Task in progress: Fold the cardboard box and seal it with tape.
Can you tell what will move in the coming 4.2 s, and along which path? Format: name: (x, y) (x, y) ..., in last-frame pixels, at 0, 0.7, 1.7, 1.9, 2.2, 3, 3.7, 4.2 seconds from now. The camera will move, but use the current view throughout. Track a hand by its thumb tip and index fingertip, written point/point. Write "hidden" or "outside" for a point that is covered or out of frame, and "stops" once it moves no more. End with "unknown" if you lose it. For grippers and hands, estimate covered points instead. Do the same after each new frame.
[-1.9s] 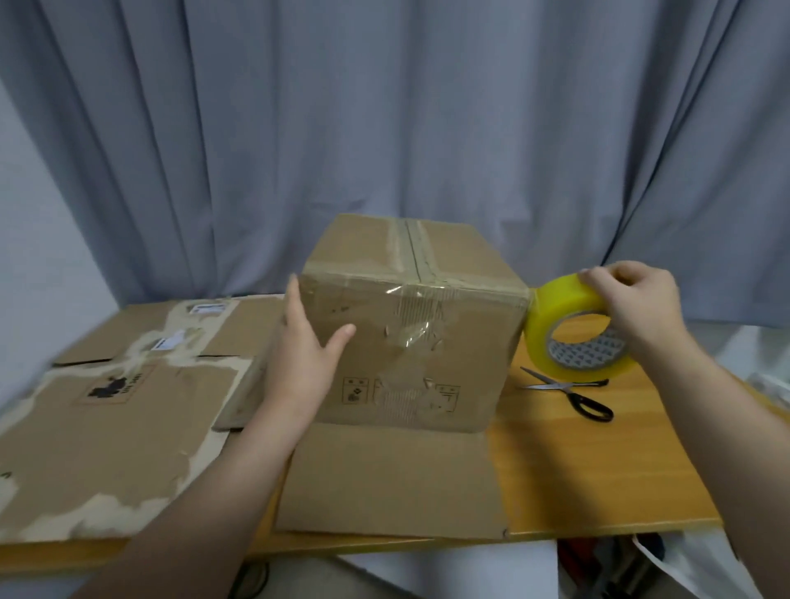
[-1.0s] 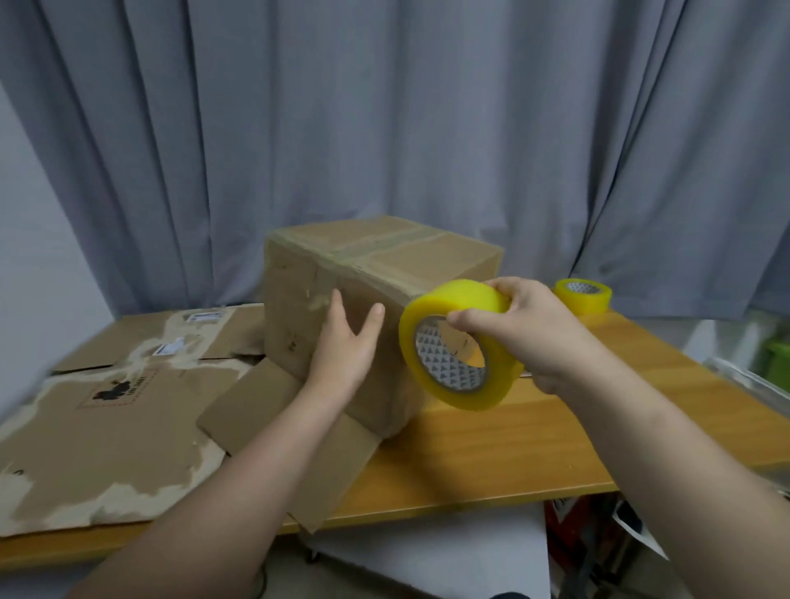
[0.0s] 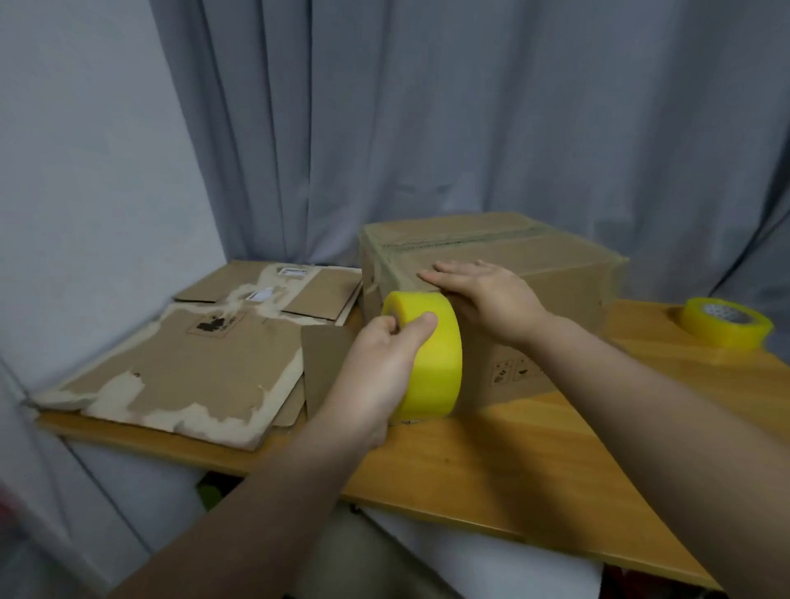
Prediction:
brown cardboard box with handwriting: (494, 303) (485, 306) (487, 307) (486, 309) (475, 313) stops
yellow tape roll: (423, 354) (414, 419) (413, 424) (411, 423) (423, 438) (464, 457) (437, 458) (426, 444)
black-handled scissors: (640, 421) (640, 421) (640, 421) (640, 421) (640, 421) (570, 466) (547, 474) (503, 396)
left hand: (444, 310)/(427, 317) (434, 374)/(417, 400) (416, 359)/(416, 363) (407, 352)/(411, 359) (410, 360)/(413, 367) (419, 362)/(421, 371) (415, 362)/(414, 370) (413, 364)/(416, 368)
right hand: (441, 293)/(420, 262) (408, 294)/(406, 267) (399, 337)/(415, 277) (404, 311)/(413, 274) (460, 315)/(452, 277) (574, 465)/(543, 424) (543, 466)/(545, 443) (506, 412)/(484, 376)

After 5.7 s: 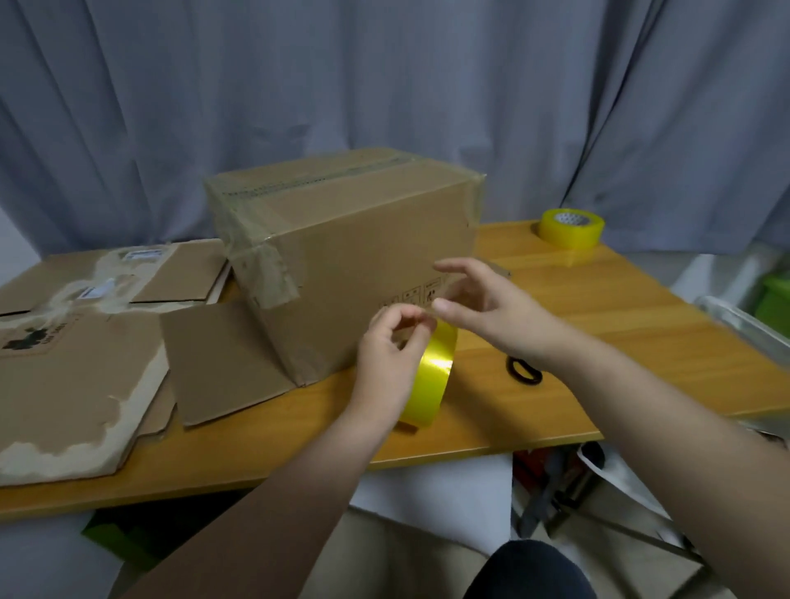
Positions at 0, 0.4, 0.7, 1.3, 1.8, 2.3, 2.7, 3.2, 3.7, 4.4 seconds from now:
brown cardboard box with handwriting: (346, 253) (346, 253) (346, 253) (346, 253) (346, 253) (346, 253) (337, 259) (342, 259) (310, 285) (310, 273)
yellow tape roll: (427, 371) (420, 375) (419, 379) (410, 381) (499, 351) (473, 330) stops
left hand: (432, 318)/(432, 319) (431, 330)/(427, 322) (425, 335)/(415, 324) (412, 340)/(390, 312) (364, 338)/(373, 327) (210, 276)/(214, 204) (303, 275)/(312, 221) (325, 277)/(332, 220) (333, 278)/(327, 227) (370, 251)/(370, 186)
right hand: (430, 308)/(429, 273) (439, 317)/(433, 306) (429, 321)/(414, 312) (422, 328)/(446, 304) (493, 369)/(480, 336) (272, 203)/(265, 187) (323, 205)/(313, 223) (325, 295)/(338, 224) (384, 230)/(374, 207) (434, 258)/(417, 237)

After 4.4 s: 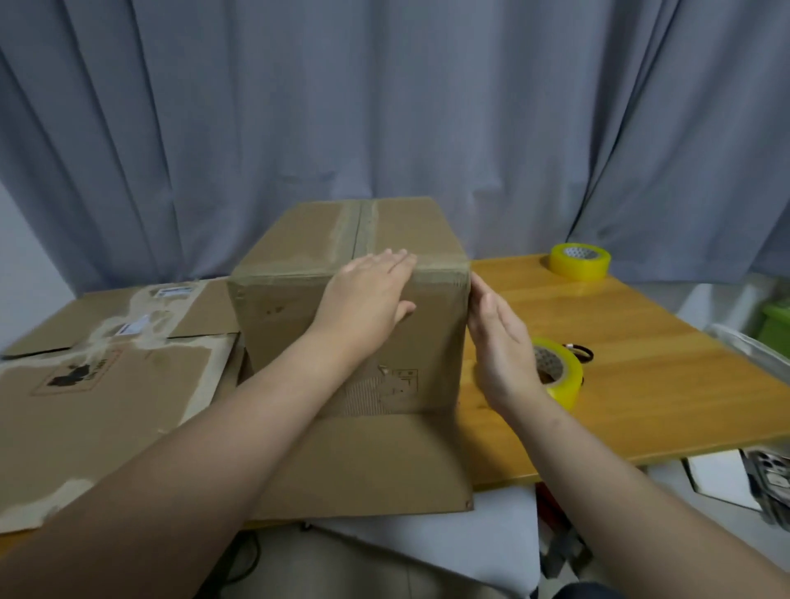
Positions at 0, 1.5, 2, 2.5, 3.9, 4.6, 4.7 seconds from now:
brown cardboard box with handwriting: (354, 309) (361, 303) (357, 299) (368, 301) (378, 301) (363, 220) (353, 183)
left hand: (420, 289)/(419, 231) (418, 245)/(424, 239) (431, 299)/(418, 235) (354, 281)/(346, 231) (279, 228)/(280, 248) (232, 160)/(207, 132) (201, 130)/(183, 96)
right hand: (479, 294)/(460, 275) (442, 238)/(424, 239) (420, 243)/(416, 236) (355, 239)/(361, 230) (445, 227)/(450, 231) (447, 145)/(489, 115) (453, 125)/(507, 87)

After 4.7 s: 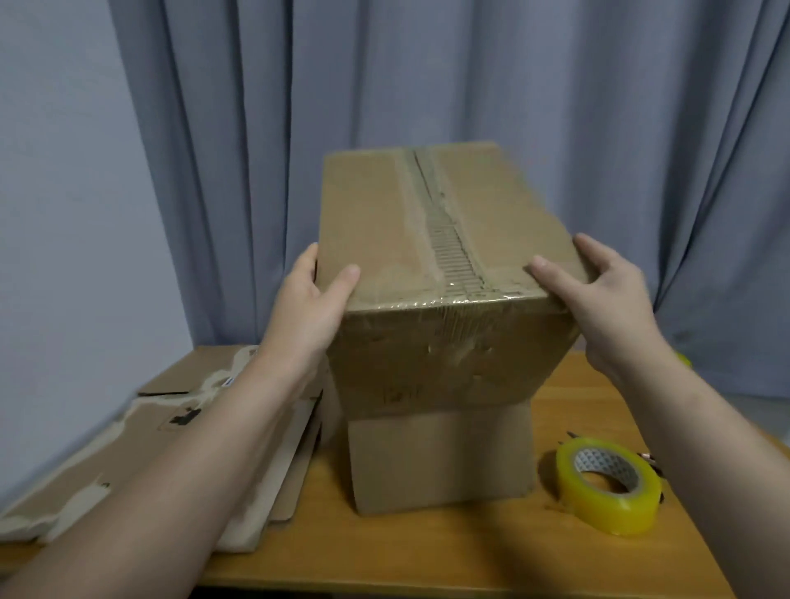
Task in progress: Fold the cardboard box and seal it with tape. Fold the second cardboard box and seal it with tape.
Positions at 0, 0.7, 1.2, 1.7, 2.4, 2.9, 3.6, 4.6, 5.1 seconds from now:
brown cardboard box with handwriting: (444, 290) (404, 385) (400, 386) (396, 377) (438, 390) (439, 354) (500, 337) (568, 344) (568, 344)
left hand: (353, 258)/(342, 234) (307, 374)/(299, 369) (313, 286)/(319, 303) (311, 313)/(280, 308) (390, 345)/(381, 305) (469, 308)/(473, 296) (450, 322)/(422, 310) (453, 369)/(439, 342) (269, 480)/(252, 443)
right hand: (531, 259)/(574, 228) (518, 369)/(510, 354) (476, 276)/(482, 295) (511, 283)/(532, 268) (521, 312)/(557, 303) (501, 313)/(497, 297) (578, 306)/(591, 303) (473, 328)/(492, 298) (289, 434)/(303, 423)

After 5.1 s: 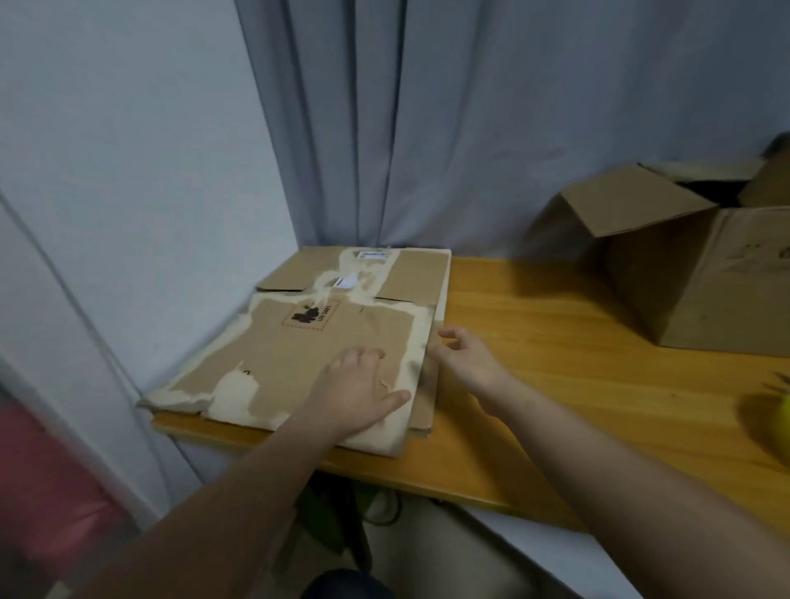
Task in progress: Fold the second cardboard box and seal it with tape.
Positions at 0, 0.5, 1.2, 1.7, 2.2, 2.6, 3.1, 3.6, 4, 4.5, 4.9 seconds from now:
cardboard box with torn white patches: (315, 340) (318, 347) (305, 340) (380, 213) (397, 225) (430, 212) (429, 254) (418, 248) (402, 254) (446, 267) (442, 281)
left hand: (409, 388)/(383, 347) (419, 385)/(392, 363) (365, 332)/(368, 341) outside/(384, 66) outside (496, 4)/(426, 39) (391, 183)/(431, 108) (372, 195)/(402, 179) (329, 167)/(360, 166) (343, 124)/(311, 171) (359, 147)/(313, 177)
right hand: (427, 342)/(436, 331) (428, 336)/(422, 344) (377, 373)/(378, 368) (484, 101)/(477, 98) outside/(782, 1) (633, 134)/(656, 124) (480, 160)/(525, 158) (547, 85)/(560, 50) (537, 88)/(529, 84) (738, 92)/(711, 63) (701, 131)/(700, 77)

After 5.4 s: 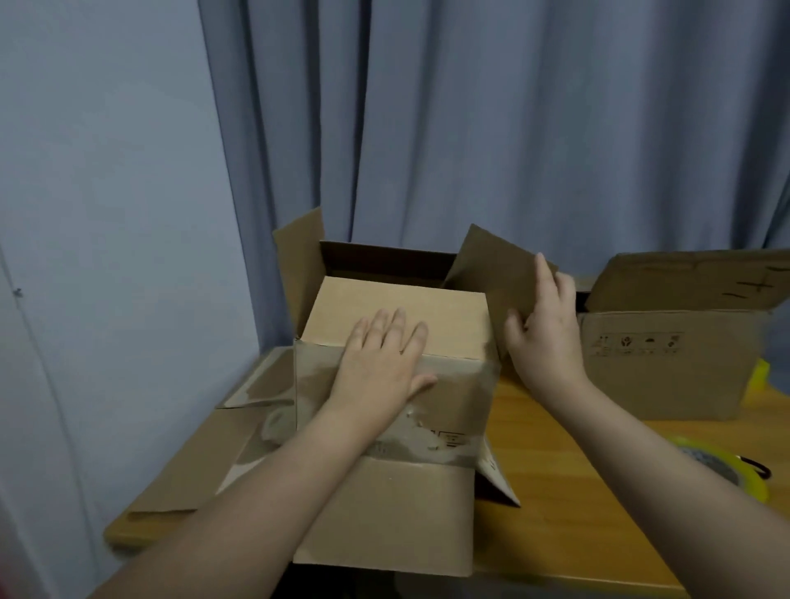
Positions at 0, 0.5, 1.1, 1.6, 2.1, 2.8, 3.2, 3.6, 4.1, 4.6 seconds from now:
cardboard box with torn white patches: (395, 371) (403, 371) (387, 364) (383, 360) (401, 372) (416, 388) (410, 388) (394, 385) (414, 391) (451, 414)
left hand: (438, 370)/(422, 311) (440, 360)/(430, 335) (452, 301)/(424, 291) (437, 272)/(440, 237) (369, 328)/(378, 262) (372, 355)/(388, 339) (442, 415)/(434, 357) (465, 477)/(469, 408) (390, 325)/(380, 311) (395, 350)/(378, 338)
right hand: (511, 306)/(541, 250) (536, 299)/(537, 298) (508, 296)/(501, 300) (478, 283)/(480, 262) (471, 287)/(461, 272) (466, 376)/(501, 368) (487, 331)/(485, 332) (471, 351)/(472, 353) (492, 352)/(490, 346) (510, 353)/(506, 353)

